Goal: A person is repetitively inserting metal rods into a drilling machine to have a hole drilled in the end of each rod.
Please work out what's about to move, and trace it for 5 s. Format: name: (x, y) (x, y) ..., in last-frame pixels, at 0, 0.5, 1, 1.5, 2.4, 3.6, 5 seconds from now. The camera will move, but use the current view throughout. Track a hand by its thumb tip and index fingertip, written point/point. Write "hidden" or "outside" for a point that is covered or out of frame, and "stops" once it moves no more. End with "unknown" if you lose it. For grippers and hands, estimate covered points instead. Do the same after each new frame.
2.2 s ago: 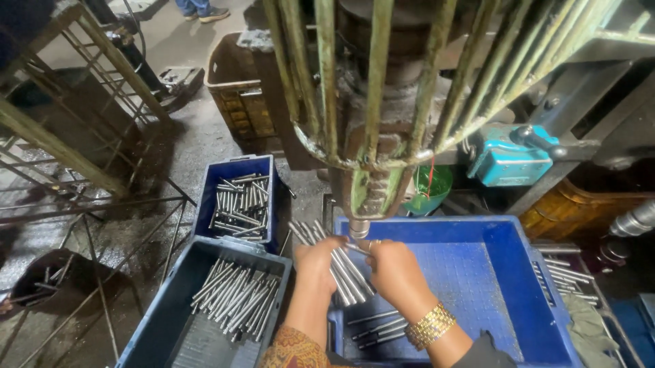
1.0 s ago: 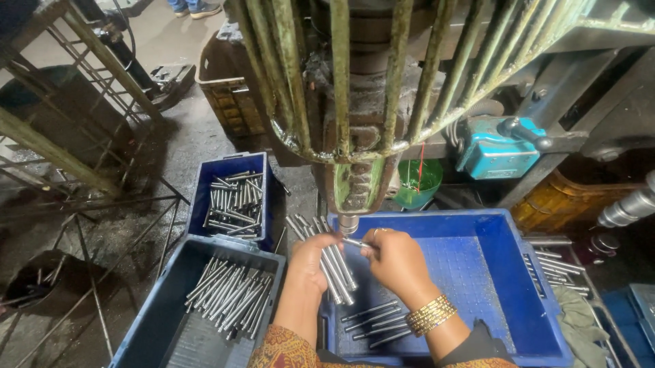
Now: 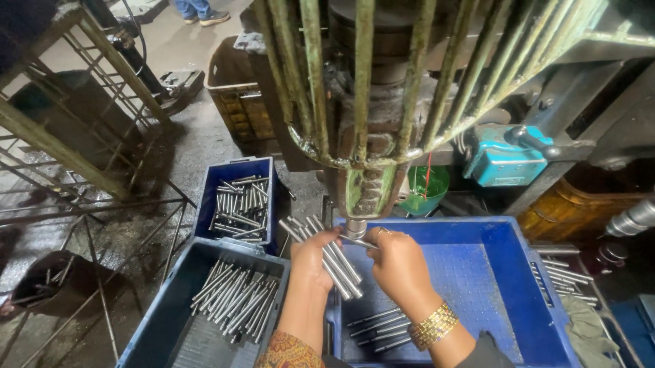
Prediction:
bunch of steel rods: (329, 260) (339, 267) (338, 265) (342, 272) (336, 261) (340, 267) (333, 263)
left hand: (343, 233)/(333, 234) (350, 242)/(328, 244) (352, 241)/(335, 236) (347, 249)/(336, 241) (343, 237)/(329, 232) (347, 236)/(337, 236) (340, 235)/(327, 234)
right hand: (375, 254)/(370, 247) (365, 256)/(361, 250) (367, 249)/(368, 256) (379, 267)/(373, 267) (373, 255)/(367, 249) (370, 250)/(369, 256) (371, 259)/(370, 258)

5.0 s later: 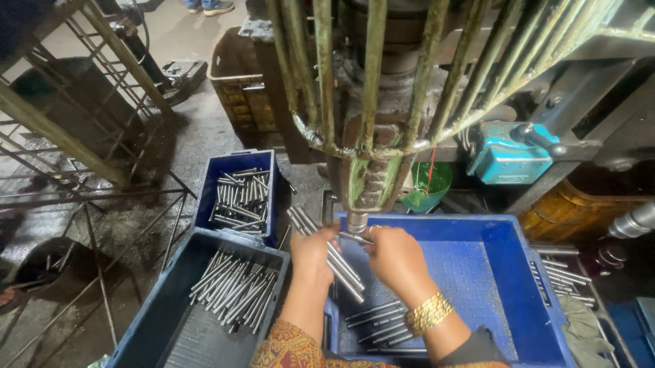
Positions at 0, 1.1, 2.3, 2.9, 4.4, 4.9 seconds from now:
left hand: (339, 229)/(326, 227) (351, 233)/(345, 235) (339, 225)/(336, 225) (348, 240)/(340, 241) (339, 239)/(342, 233) (332, 236)/(333, 237)
right hand: (369, 254)/(369, 252) (371, 250)/(372, 246) (367, 245)/(361, 237) (364, 251)/(364, 247) (372, 253)/(356, 239) (381, 264)/(376, 267)

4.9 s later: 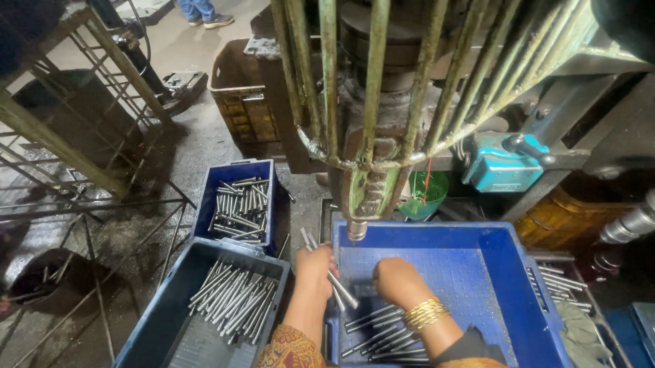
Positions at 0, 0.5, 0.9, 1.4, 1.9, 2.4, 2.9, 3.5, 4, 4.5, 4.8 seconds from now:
left hand: (330, 247)/(331, 248) (347, 246)/(334, 246) (344, 233)/(339, 241) (347, 246)/(341, 248) (346, 238)/(340, 244) (342, 236)/(333, 240) (332, 235)/(328, 241) (337, 227)/(333, 236) (331, 246)/(341, 241) (349, 238)/(342, 250) (344, 247)/(337, 245)
right hand: (378, 275)/(374, 278) (371, 262)/(370, 266) (367, 248)/(365, 266) (375, 248)/(374, 265) (370, 252)/(369, 268) (362, 262)/(363, 261) (367, 262)/(356, 252) (375, 260)/(362, 251) (363, 264)/(361, 259) (366, 257)/(368, 259) (372, 264)/(369, 260)

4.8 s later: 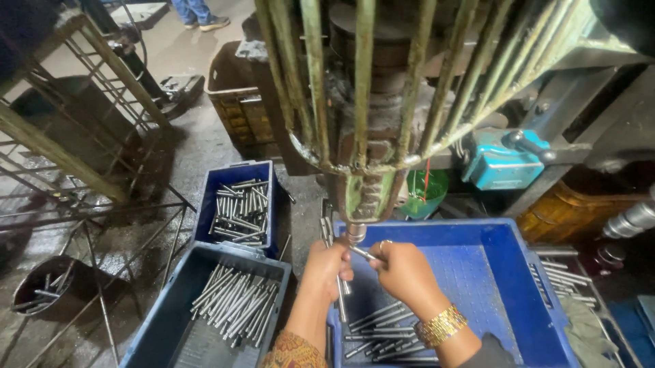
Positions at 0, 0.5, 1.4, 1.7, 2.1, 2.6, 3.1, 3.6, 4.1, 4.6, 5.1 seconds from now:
bunch of steel rods: (338, 273) (327, 269) (330, 265) (333, 270) (345, 279) (337, 268) (333, 265) (325, 259) hidden hidden hidden
steel rod: (364, 255) (355, 249) (356, 243) hidden hidden hidden hidden hidden hidden hidden hidden
left hand: (344, 245)/(337, 243) (334, 232)/(341, 242) (332, 225)/(334, 232) (330, 242)/(333, 244) (345, 250)/(346, 244) (344, 240)/(337, 238) (337, 235)/(338, 235) (324, 232)/(333, 236) (344, 242)/(343, 241) (345, 231)/(343, 239) (343, 234)/(345, 237)
right hand: (373, 262)/(369, 257) (357, 259)/(360, 253) (370, 253)/(362, 249) (378, 276)/(376, 281) (364, 265)/(353, 254) (373, 252)/(370, 257) (365, 258)/(364, 254) (375, 266)/(370, 267) (360, 260)/(361, 256) (363, 250)/(365, 264) (374, 256)/(374, 264)

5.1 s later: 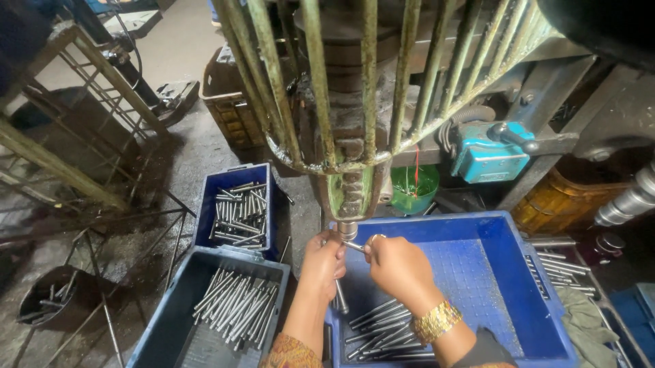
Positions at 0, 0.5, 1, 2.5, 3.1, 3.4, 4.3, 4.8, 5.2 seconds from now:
steel rod: (336, 278) (336, 275) (333, 274) (355, 249) (354, 247) (357, 257) hidden hidden hidden
left hand: (343, 233)/(345, 236) (336, 227)/(342, 228) (330, 228)/(339, 233) (335, 235)/(347, 243) (329, 234)/(338, 238) (332, 247)/(338, 243) (279, 321)/(247, 289) (265, 306)/(265, 300) (264, 319)/(259, 303)
right hand: (373, 254)/(374, 262) (362, 255)/(367, 259) (363, 254)/(361, 247) (361, 259)/(361, 251) (362, 256)/(362, 250) (385, 269)/(384, 268) (383, 281)/(384, 267) (379, 285)/(377, 269) (376, 283)/(376, 269)

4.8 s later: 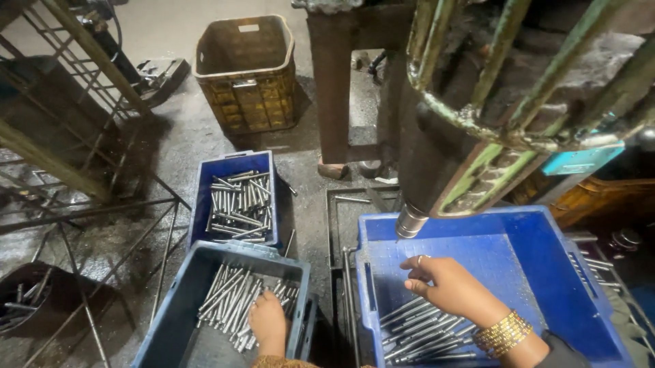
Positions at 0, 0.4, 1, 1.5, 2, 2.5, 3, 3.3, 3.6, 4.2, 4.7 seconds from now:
bunch of steel rods: (268, 307) (262, 312) (326, 292) (362, 275) (359, 264) (357, 263) (354, 262) (361, 263) (360, 258) (355, 256) (365, 274)
left hand: (268, 306)/(268, 300) (269, 320)/(262, 303) (331, 264)/(308, 253) (371, 248)/(356, 254) (376, 242)/(353, 237) (372, 238)/(347, 231) (365, 237)/(341, 239) (376, 238)/(351, 237) (371, 235)/(344, 233) (364, 230)/(346, 229) (378, 252)/(357, 248)
right hand: (407, 286)/(402, 268) (403, 283)/(400, 268) (382, 256)/(360, 265) (394, 265)/(381, 255) (393, 248)/(394, 252) (403, 250)/(402, 254) (385, 259)/(386, 252) (389, 258)/(388, 250) (395, 254)/(394, 252) (393, 254)/(389, 239) (383, 258)/(375, 246)

